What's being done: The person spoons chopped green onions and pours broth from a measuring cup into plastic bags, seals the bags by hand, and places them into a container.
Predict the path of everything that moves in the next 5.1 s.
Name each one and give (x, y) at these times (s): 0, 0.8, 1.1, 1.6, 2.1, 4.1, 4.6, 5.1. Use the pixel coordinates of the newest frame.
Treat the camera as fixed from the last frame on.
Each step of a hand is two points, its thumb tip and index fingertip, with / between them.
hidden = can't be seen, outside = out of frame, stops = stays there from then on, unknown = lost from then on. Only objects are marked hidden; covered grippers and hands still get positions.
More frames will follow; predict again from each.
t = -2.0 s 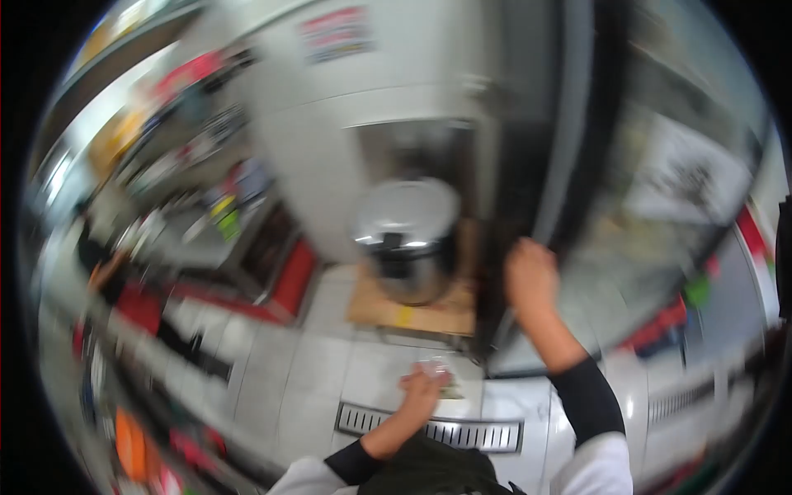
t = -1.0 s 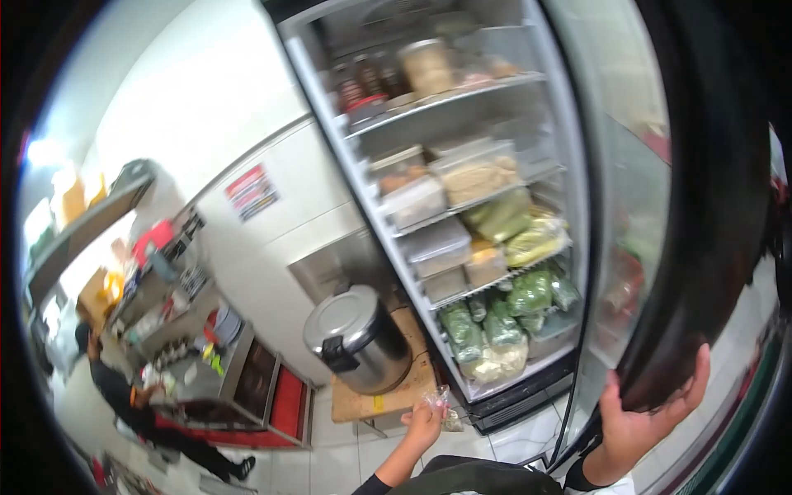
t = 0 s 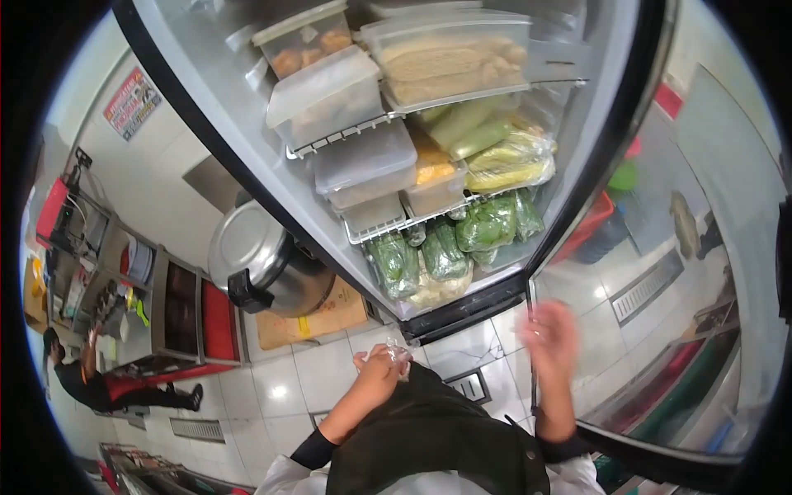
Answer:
small clear plastic bag with filling: (398, 356) (402, 347) (394, 393) (351, 407) (393, 374) hidden (133, 419) (127, 475)
translucent white lidded food container: (365, 162) (371, 170) (395, 192) (410, 225) (418, 170) hidden hidden hidden
left hand: (399, 361)/(405, 371) (412, 355)/(420, 351) (394, 398)/(403, 392) (344, 407)/(354, 400) (378, 373)/(392, 375) unknown
right hand: (522, 331)/(540, 308) (423, 147)/(412, 168) (473, 188)/(453, 205) (511, 218)/(478, 229) (487, 167)/(465, 183) unknown

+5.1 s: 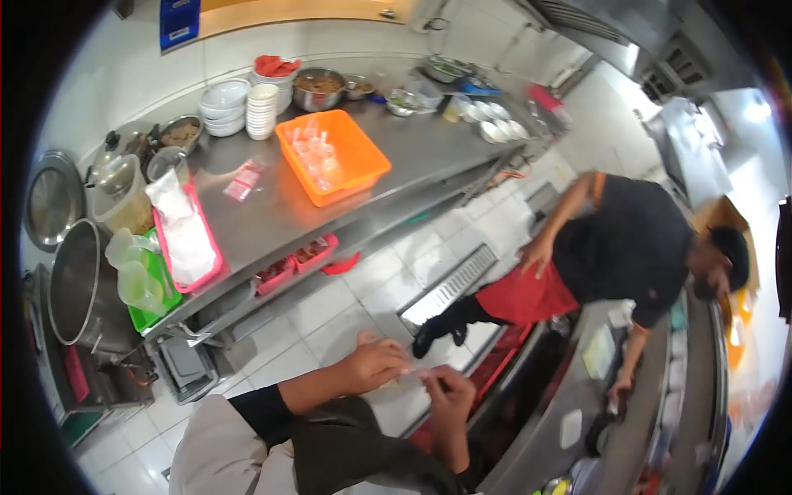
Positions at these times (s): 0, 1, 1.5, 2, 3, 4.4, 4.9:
small clear plastic bag with filling: (413, 375) (417, 69) (369, 71) (336, 70) (362, 84) (332, 97) (338, 97)
left hand: (405, 372)/(410, 369) (410, 41)/(403, 40) (357, 55)/(353, 53) (339, 51)/(337, 51) (372, 82)/(372, 81) (336, 97)/(335, 97) (344, 105)/(340, 103)
right hand: (426, 372)/(427, 374) (426, 43)/(426, 43) (372, 49)/(379, 50) (350, 60)/(353, 57) (371, 60)/(370, 61) (344, 94)/(340, 94) (339, 88)/(339, 92)

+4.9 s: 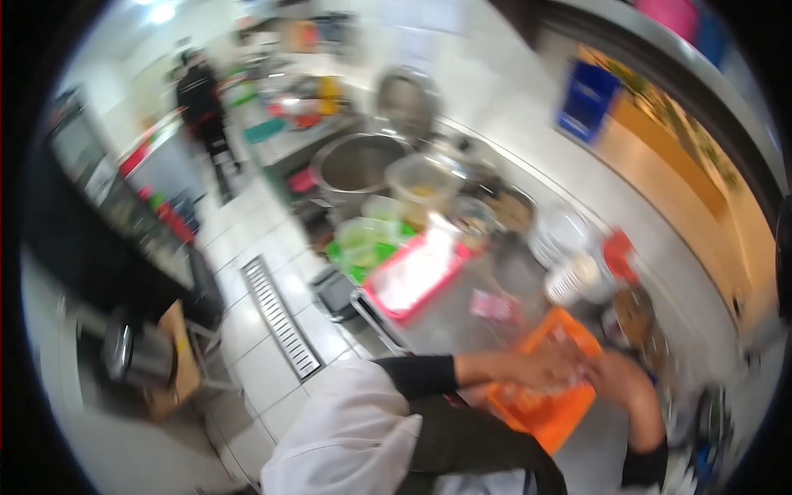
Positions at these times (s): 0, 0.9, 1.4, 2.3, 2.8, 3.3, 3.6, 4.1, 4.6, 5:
small clear plastic bag with filling: (577, 374) (569, 365) (553, 365) (532, 353) (539, 356) (548, 357) (554, 358) (563, 359) (624, 387) (559, 389)
left hand: (569, 388)/(577, 379) (553, 375)/(557, 366) (551, 364)/(552, 362) (533, 356)/(539, 336) (543, 337)/(545, 350) (544, 361)/(546, 365) (551, 359)/(553, 364) (574, 341)/(577, 350) (616, 383)/(609, 390) (548, 386)/(554, 382)
right hand: (582, 372)/(582, 372) (576, 367)/(579, 379) (559, 371)/(564, 349) (548, 336)/(545, 336) (545, 351)/(542, 353) (533, 371)/(540, 366) (537, 369)/(550, 359) (577, 355)/(571, 358) (609, 394)/(598, 411) (570, 358)/(567, 366)

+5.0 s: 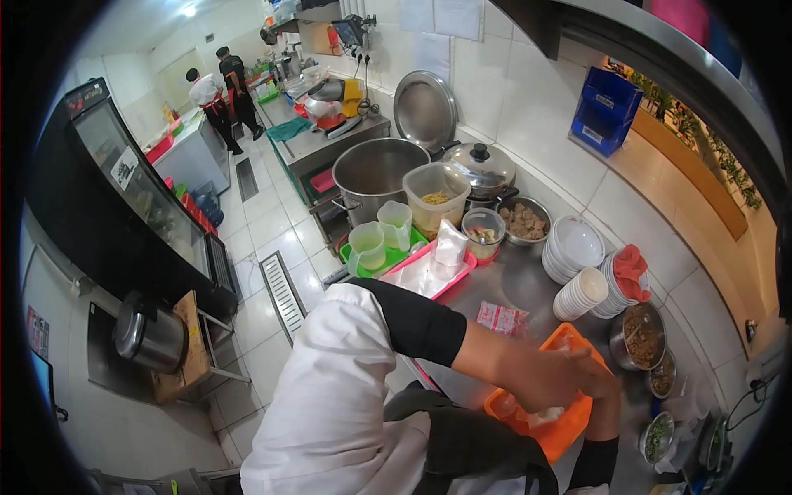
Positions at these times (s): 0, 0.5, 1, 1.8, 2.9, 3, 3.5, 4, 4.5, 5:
small clear plastic bag with filling: (547, 412) (520, 398) (508, 396) (502, 402) stops
left hand: (536, 408)/(543, 404) (498, 393)/(500, 393) (507, 392)/(509, 386) (501, 404)/(500, 402) (503, 390)/(499, 386) (503, 390)/(499, 387) (504, 389)/(502, 385) (502, 391)/(504, 388) (504, 389)/(505, 384) (507, 388)/(512, 386)
right hand: (562, 382)/(559, 389) (521, 382)/(519, 377) (514, 391)/(514, 387) (512, 406)/(514, 401) (507, 398)/(537, 373) (507, 399)/(539, 373) (511, 395)/(535, 372) (511, 392)/(513, 390) (510, 394)/(511, 389) (516, 394)/(518, 392)

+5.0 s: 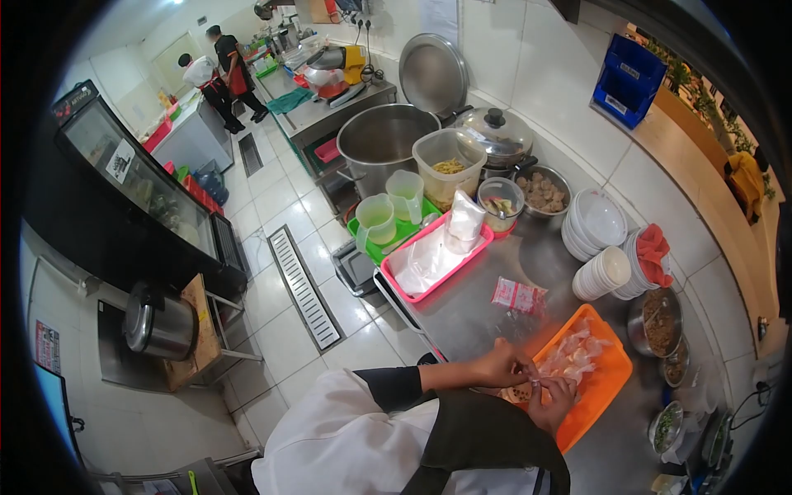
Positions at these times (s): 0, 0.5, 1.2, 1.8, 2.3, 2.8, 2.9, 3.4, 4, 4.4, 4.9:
small clear plastic bag with filling: (520, 391) (523, 392) (531, 396) (537, 390) (528, 393) (549, 391) (549, 390) (562, 384) (575, 393) (584, 399) (546, 410)
left hand: (527, 381)/(533, 378) (527, 381)/(531, 376) (533, 388)/(537, 383) (537, 381)/(538, 377) (541, 388)/(538, 379) (547, 385)/(546, 382) (549, 385)/(548, 384) (560, 387)/(552, 386) (558, 390)/(559, 386) (584, 353)/(583, 353) (507, 348)/(508, 347)
right hand: (536, 385)/(539, 384) (535, 386)/(536, 383) (537, 390)/(538, 385) (532, 388)/(539, 382) (536, 388)/(540, 382) (541, 381)/(545, 374) (543, 380)/(545, 373) (550, 378)/(547, 372) (551, 386)/(556, 373) (588, 398)/(589, 398) (549, 408)/(551, 409)

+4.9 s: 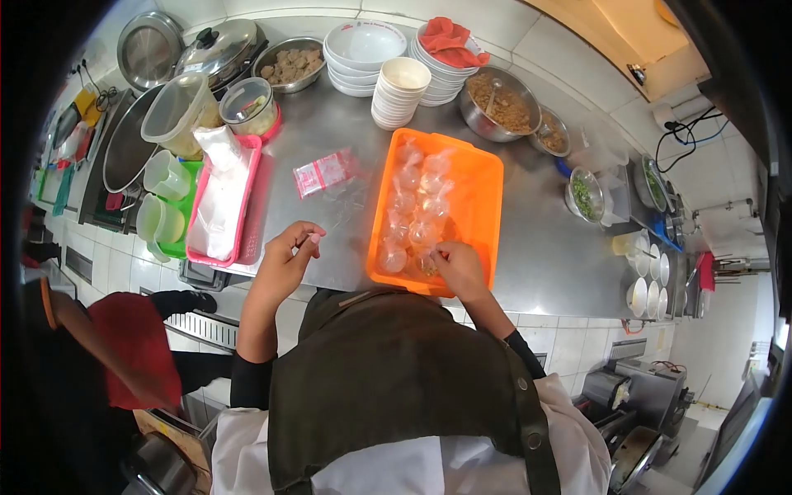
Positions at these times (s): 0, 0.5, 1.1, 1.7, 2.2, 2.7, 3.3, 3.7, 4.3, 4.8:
small empty clear plastic bag: (348, 204) (348, 204) (336, 192) (281, 276) (290, 289) (315, 278) (294, 263) (346, 211) (565, 265) (579, 249)
left hand: (318, 238)/(320, 235) (306, 225)/(299, 215) (336, 210)/(333, 207) (251, 304)/(253, 292) (302, 312)/(286, 307) (285, 293)/(300, 287) (264, 260)/(277, 254) (331, 229)/(333, 220) (560, 265)/(564, 264) (576, 251)/(579, 245)
right hand: (432, 256)/(436, 256) (461, 253)/(456, 247) (456, 261)/(450, 251) (337, 258)/(326, 230) (282, 289)/(283, 259) (328, 279)/(323, 264) (312, 259)/(299, 253) (329, 239)/(337, 207) (575, 270)/(582, 258) (601, 240)/(599, 232)

